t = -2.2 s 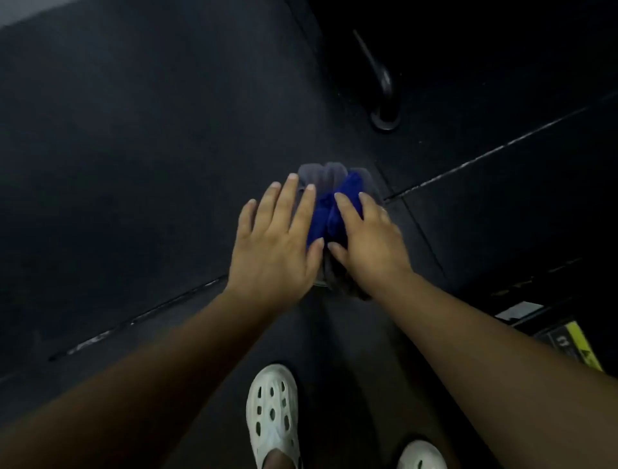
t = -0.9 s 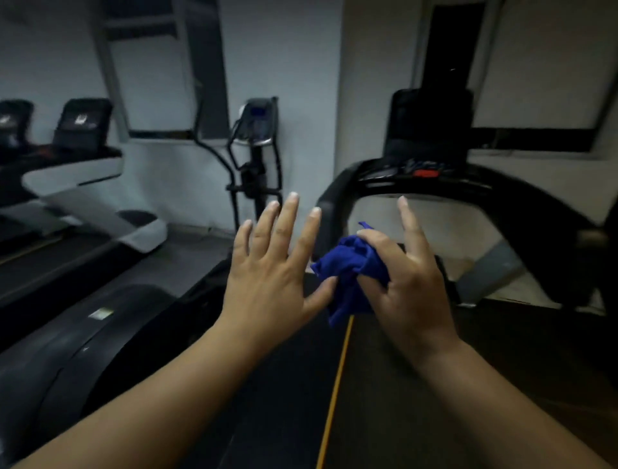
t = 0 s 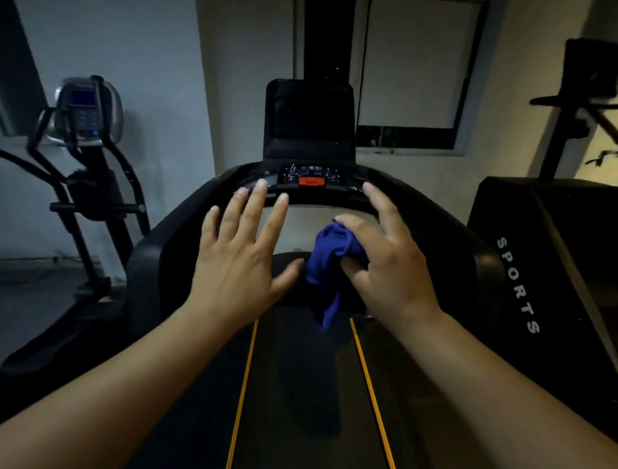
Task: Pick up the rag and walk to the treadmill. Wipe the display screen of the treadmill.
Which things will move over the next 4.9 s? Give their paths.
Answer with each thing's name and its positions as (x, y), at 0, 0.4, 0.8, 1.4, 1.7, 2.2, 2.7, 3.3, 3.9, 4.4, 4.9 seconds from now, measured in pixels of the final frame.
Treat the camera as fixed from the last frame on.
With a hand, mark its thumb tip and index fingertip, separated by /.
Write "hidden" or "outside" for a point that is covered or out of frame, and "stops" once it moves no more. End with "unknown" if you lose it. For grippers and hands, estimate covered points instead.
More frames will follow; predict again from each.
blue rag: (333, 266) (296, 52) (309, 33) (309, 75) (301, 81) (284, 69) (285, 84) (272, 86) (273, 89) (274, 85) (269, 100)
left hand: (299, 259)/(277, 198) (279, 49)/(263, 6) (311, 46)/(301, 16) (305, 63)/(309, 60) (291, 77)/(292, 63) (276, 88)/(274, 78) (276, 99)/(274, 90) (274, 104)/(272, 94) (274, 103)/(272, 95) (268, 104)/(266, 97) (270, 121)/(268, 115)
right hand: (343, 255)/(340, 219) (304, 53)/(303, 25) (318, 37)/(317, 18) (316, 71)/(315, 69) (303, 78)/(305, 74) (286, 70)/(286, 63) (281, 84)/(284, 74) (270, 89)/(267, 86) (273, 90)/(268, 86) (271, 85)/(269, 81) (267, 105)/(264, 106)

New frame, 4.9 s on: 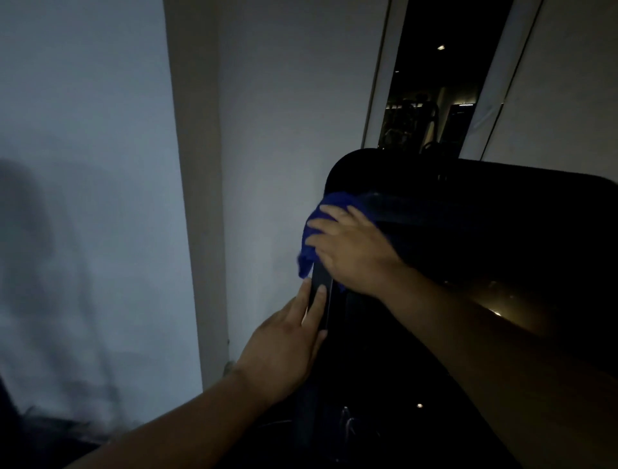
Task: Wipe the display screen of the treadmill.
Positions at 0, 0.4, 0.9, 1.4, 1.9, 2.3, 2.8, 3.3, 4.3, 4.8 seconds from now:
blue rag: (328, 226) (320, 260) (327, 345) (299, 405) (308, 423) (369, 250) (375, 224) (408, 218) (376, 236) (368, 242)
left hand: (326, 330)/(321, 287) (296, 369)/(296, 342) (276, 277)/(316, 235) (332, 303)/(330, 253) (333, 301)/(329, 254) (330, 285)/(330, 252) (348, 252)/(342, 214) (353, 261)/(342, 215) (358, 264)/(341, 216) (357, 267)/(341, 217)
right hand: (321, 249)/(308, 242) (317, 283)/(309, 273) (310, 397)/(294, 371) (307, 439)/(288, 418) (316, 461)/(289, 442) (366, 262)/(352, 232) (372, 235)/(369, 208) (402, 232)/(402, 207) (359, 253)/(354, 223) (368, 244)/(355, 221)

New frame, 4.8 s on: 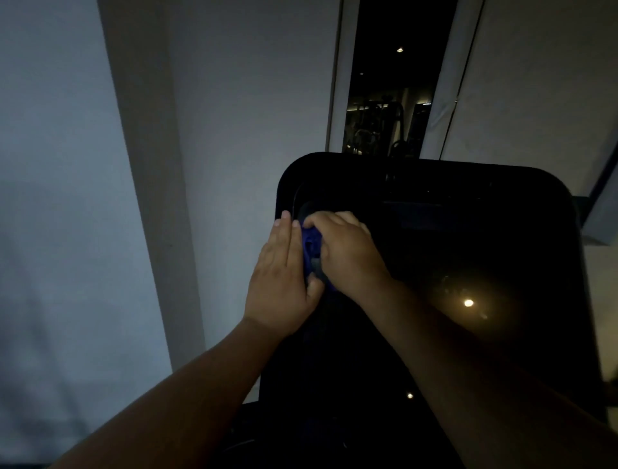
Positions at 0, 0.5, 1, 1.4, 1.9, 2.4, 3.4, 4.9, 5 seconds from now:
blue rag: (321, 247) (327, 252) (365, 242) (400, 226) (336, 228) (328, 271) (314, 442) (368, 243) (368, 253)
left hand: (312, 272)/(292, 223) (315, 272)/(292, 222) (314, 274)/(293, 222) (311, 265)/(294, 219) (310, 260)/(297, 211) (286, 306)/(281, 257) (289, 303)/(282, 257) (311, 297)/(313, 268) (310, 299)/(313, 272)
right hand: (321, 249)/(306, 227) (336, 245)/(319, 229) (389, 247)/(372, 223) (380, 232)/(396, 210) (328, 246)/(310, 218) (325, 297)/(312, 263) outside/(300, 431) (374, 243)/(368, 223) (365, 259)/(353, 235)

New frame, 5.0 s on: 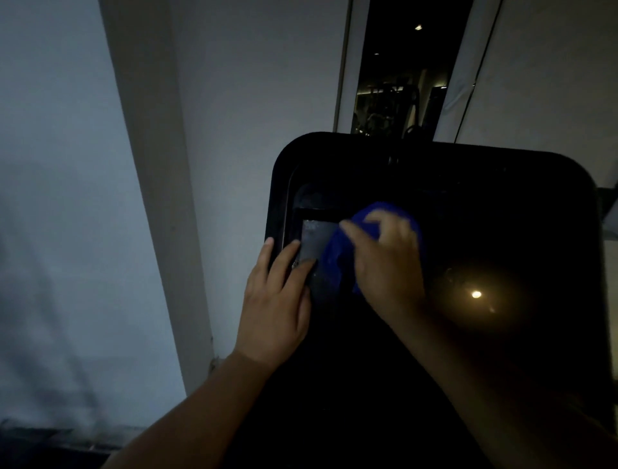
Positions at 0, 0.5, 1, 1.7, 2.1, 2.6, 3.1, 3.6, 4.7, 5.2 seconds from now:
blue rag: (367, 242) (344, 203) (362, 226) (459, 218) (468, 230) (537, 213) (482, 266) (528, 254) (453, 273) (334, 359)
left hand: (304, 287)/(308, 260) (300, 286)/(301, 267) (304, 287)/(306, 269) (339, 247)/(337, 219) (424, 247)/(424, 216) (422, 246)/(422, 212) (424, 246)/(424, 213) (417, 242)/(423, 212) (332, 277)/(344, 249) (321, 281)/(332, 250)
right hand: (364, 248)/(352, 222) (334, 223)/(331, 194) (344, 245)/(348, 212) (447, 233)/(446, 206) (458, 244)/(449, 216) (540, 225)/(544, 205) (485, 289)/(477, 254) (517, 276)/(527, 246) (449, 294)/(445, 269) (323, 397)/(328, 372)

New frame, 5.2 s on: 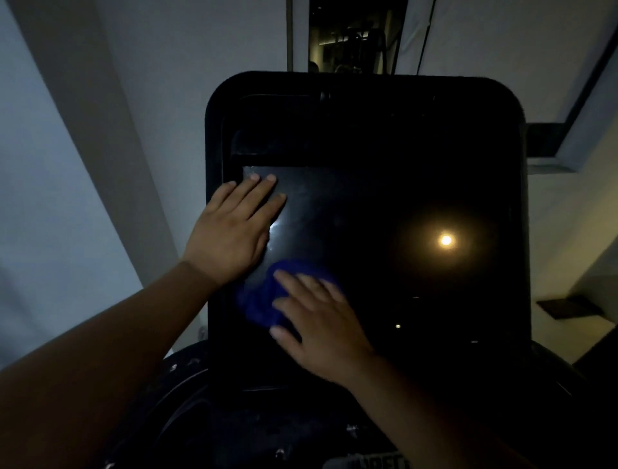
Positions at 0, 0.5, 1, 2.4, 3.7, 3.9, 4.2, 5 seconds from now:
blue rag: (285, 293) (327, 332) (360, 346) (347, 351) (330, 371) (318, 366) (329, 380) (335, 397)
left hand: (266, 224)/(275, 193) (262, 307)/(271, 270) (260, 316)/(270, 279) (260, 326)/(275, 291) stops
right hand: (276, 326)/(280, 305) (317, 354)/(322, 332) (354, 350)/(375, 315) (347, 374)/(341, 330) (325, 335)/(330, 334) (317, 336)/(317, 336) (334, 333)/(335, 333) (334, 336)/(323, 331)

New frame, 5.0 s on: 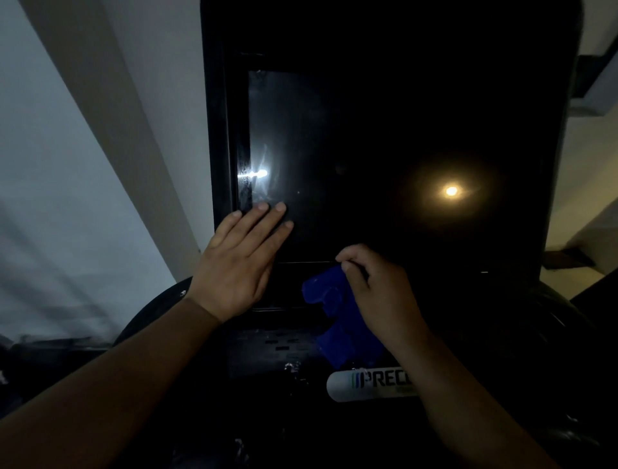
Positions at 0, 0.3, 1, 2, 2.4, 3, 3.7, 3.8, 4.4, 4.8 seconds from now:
blue rag: (345, 317) (350, 325) (352, 324) (350, 328) (352, 326) (361, 319) (359, 311) (359, 312) (329, 321) (349, 318)
left hand: (269, 255)/(285, 218) (269, 255)/(285, 218) (268, 254)/(285, 217) (269, 254)/(285, 218) (268, 254)/(284, 218) (269, 253)/(285, 217) (269, 251)/(285, 217) (269, 251)/(283, 216) (259, 259)/(280, 216) (257, 262)/(279, 214)
right hand: (345, 261)/(335, 257) (326, 289)/(339, 284) (350, 264)/(346, 252) (343, 262)/(342, 269) (333, 253)/(331, 260) (356, 273)/(346, 266) (320, 251)/(326, 250) (317, 251)/(322, 250) (282, 254)/(277, 237) (315, 253)/(326, 248)

